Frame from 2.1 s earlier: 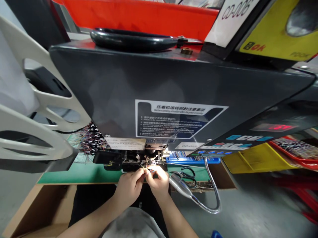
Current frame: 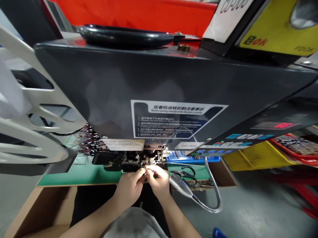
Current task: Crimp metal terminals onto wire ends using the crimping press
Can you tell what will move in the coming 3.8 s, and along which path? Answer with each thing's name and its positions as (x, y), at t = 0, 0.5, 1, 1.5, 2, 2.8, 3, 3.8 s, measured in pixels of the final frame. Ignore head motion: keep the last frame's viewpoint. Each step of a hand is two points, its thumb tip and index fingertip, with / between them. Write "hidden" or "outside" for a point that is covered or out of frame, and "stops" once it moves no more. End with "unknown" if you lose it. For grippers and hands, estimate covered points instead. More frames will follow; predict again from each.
black cable with colored wire ends: (146, 173) (145, 173) (144, 173) (144, 173) (144, 172) (145, 172) (144, 171) (158, 194)
left hand: (141, 176)/(146, 175) (141, 175)/(147, 175) (140, 177)/(146, 176) (141, 176)/(145, 178) (141, 175)/(145, 176) (141, 175)/(146, 176) (141, 175)/(145, 175) (153, 195)/(157, 183)
right hand: (148, 169)/(144, 168) (147, 170)/(147, 171) (147, 170)/(146, 169) (147, 169)/(145, 168) (146, 169)/(147, 169) (147, 169)/(145, 168) (147, 169)/(145, 168) (164, 197)/(162, 199)

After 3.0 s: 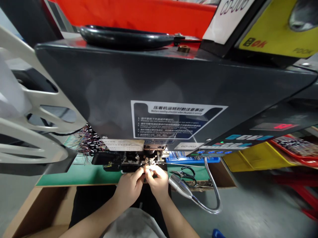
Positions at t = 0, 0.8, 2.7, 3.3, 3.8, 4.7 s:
black cable with colored wire ends: (144, 172) (158, 194) hidden hidden hidden hidden
black cable with colored wire ends: hidden hidden (90, 193) outside outside (149, 193)
left hand: (141, 175)/(145, 176) (153, 195)/(157, 183) (89, 195)/(93, 189) outside outside (152, 193)/(152, 193)
right hand: (147, 169)/(145, 169) (163, 198)/(161, 199) unknown

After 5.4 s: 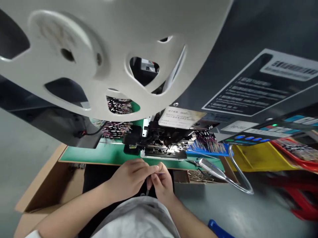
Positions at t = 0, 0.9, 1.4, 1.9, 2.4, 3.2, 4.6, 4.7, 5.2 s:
black cable with colored wire ends: (149, 182) (176, 169) (173, 165) (171, 161) stops
left hand: (147, 173)/(159, 173) (179, 170)/(180, 169) (173, 167)/(176, 165) (171, 164)/(171, 163) (169, 163)/(170, 163) (167, 161)/(170, 159) stops
right hand: (154, 173)/(156, 177) (178, 163)/(179, 169) (174, 159)/(177, 166) (172, 156)/(171, 157) (172, 155)/(172, 155) (172, 154)/(170, 154) stops

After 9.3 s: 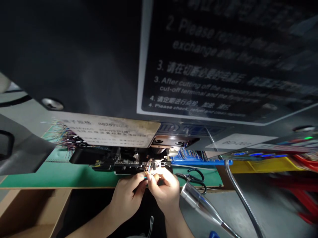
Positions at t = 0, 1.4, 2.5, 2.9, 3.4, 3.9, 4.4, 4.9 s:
right hand: (149, 174)/(148, 174) (147, 172)/(146, 173) (148, 173)/(147, 172) (148, 174)/(146, 175) (146, 175)/(145, 172) (148, 175)/(147, 175) (148, 178)/(149, 182) (150, 175)/(150, 179)

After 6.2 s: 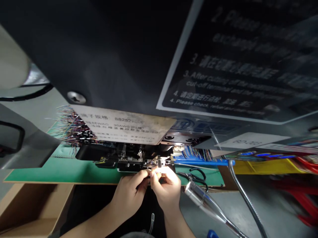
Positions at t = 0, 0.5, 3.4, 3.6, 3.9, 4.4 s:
black cable with colored wire ends: hidden hidden (81, 162) (81, 181) (110, 200) (122, 195)
left hand: (145, 179)/(153, 175) (145, 178)/(154, 173) (72, 167)/(79, 164) (74, 186)/(80, 183) (105, 202)/(111, 209) (125, 196)/(129, 181)

